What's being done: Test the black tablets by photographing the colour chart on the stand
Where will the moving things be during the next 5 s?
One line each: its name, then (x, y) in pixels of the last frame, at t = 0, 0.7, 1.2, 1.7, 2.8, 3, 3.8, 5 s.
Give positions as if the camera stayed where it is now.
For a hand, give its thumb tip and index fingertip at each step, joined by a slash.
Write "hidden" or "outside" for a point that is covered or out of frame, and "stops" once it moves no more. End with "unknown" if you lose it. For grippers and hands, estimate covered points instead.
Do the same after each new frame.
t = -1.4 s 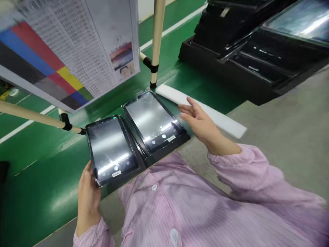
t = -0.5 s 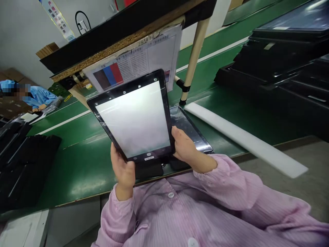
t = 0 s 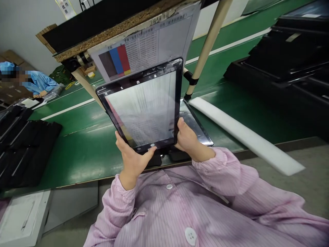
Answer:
black tablet: (144, 111) (142, 108) (141, 125) (139, 140) (134, 144) stops
black tablet: (195, 125) (195, 125) (195, 125) (195, 125) (188, 124) (183, 123) (143, 110) (152, 130)
left hand: (154, 146)/(116, 132) (145, 148)/(116, 131) (125, 141)/(123, 130) (122, 145)/(121, 138) (168, 132)/(159, 127) (173, 135)/(159, 124) (153, 143)/(116, 130) (125, 140)/(124, 126)
right hand: (179, 116)/(161, 125) (179, 116)/(158, 125) (190, 111)/(173, 79) (194, 105)/(193, 86) (202, 110)/(194, 113) (196, 113)/(195, 108) (179, 107)/(159, 115) unknown

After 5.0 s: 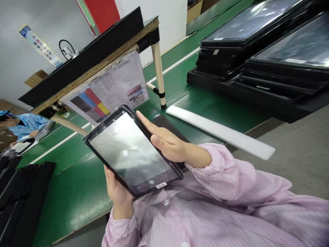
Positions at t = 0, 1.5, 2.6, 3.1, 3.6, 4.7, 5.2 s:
black tablet: (132, 152) (165, 144) (170, 144) (138, 153) (127, 165) outside hidden
left hand: (108, 169)/(106, 155) (126, 167)/(125, 159) (164, 163)/(153, 150) (130, 171)/(121, 156) (112, 167)/(115, 160) (194, 160)/(200, 143) (148, 164)/(153, 163)

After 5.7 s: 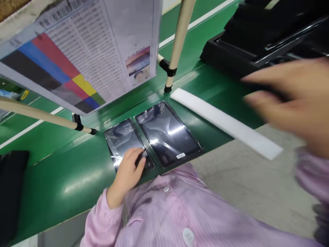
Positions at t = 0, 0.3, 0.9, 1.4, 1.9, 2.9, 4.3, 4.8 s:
white foam strip: (226, 123) (226, 123) (226, 123) (226, 123) (226, 123) (190, 129) (191, 135) (193, 135)
left hand: (142, 155)/(143, 148) (133, 124)/(128, 119) (132, 126)/(129, 121) (129, 168)/(131, 160) (120, 170)/(122, 163) (111, 165)/(106, 155) (134, 186)/(133, 174) (133, 182)/(130, 169)

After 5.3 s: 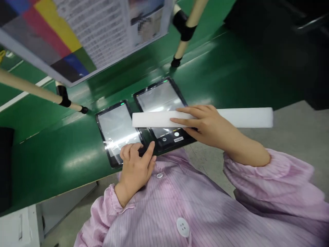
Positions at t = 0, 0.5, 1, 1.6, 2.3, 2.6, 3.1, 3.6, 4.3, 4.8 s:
black tablet: (164, 112) (164, 112) (164, 112) (164, 112) (164, 112) (164, 112) (176, 111) (166, 116) (104, 102) (106, 103)
white foam strip: (203, 118) (244, 118) (250, 116) (238, 102) stops
left hand: (151, 155)/(153, 143) (177, 149)/(179, 136) (167, 156)/(171, 145) (160, 151)/(149, 130) (144, 160)/(143, 148) (147, 157)/(141, 142) (175, 143)/(154, 121) (154, 130)/(138, 120) (131, 156)/(59, 159) (131, 154)/(64, 158)
right hand: (187, 123)/(174, 120) (231, 119)/(219, 110) (232, 116)/(220, 108) (188, 129)/(190, 100) (191, 105)/(185, 95) (191, 106)/(185, 98) (191, 97)/(186, 88) (186, 105)/(182, 101) (172, 104)/(136, 113) (168, 102)/(136, 112)

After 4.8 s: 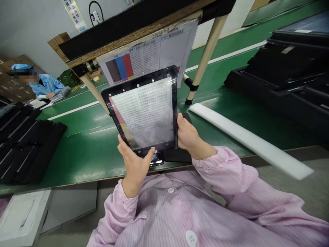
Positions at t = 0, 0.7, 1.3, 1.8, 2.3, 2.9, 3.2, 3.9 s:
black tablet: (144, 113) (141, 119) (148, 119) (147, 117) (163, 131) (183, 134) (183, 133) (184, 136)
left hand: (152, 147)/(117, 135) (118, 146)/(117, 134) (125, 152)/(118, 136) (125, 153)/(118, 135) (132, 146)/(128, 135) (161, 136)/(159, 131) (165, 141)/(160, 132) (168, 144)/(163, 135)
right hand: (178, 111)/(161, 119) (184, 116)/(164, 129) unknown

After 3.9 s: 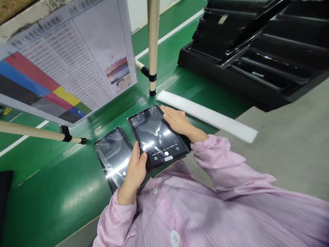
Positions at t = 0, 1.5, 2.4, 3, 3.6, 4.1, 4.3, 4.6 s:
black tablet: (157, 137) (159, 138) (164, 137) (158, 137) stops
left hand: (144, 152)/(137, 141) (118, 178)/(103, 168) (144, 144)/(133, 135) (144, 149)/(133, 136) (110, 183)/(104, 172) (142, 141)/(132, 134) (145, 143)/(134, 133) (137, 151)/(123, 139)
right hand: (164, 114)/(159, 108) (131, 139)/(132, 120) (156, 117)/(156, 108) (163, 110)/(156, 105) (155, 113)/(155, 101) (159, 112)/(153, 104) (159, 112)/(153, 105) (163, 109)/(156, 102)

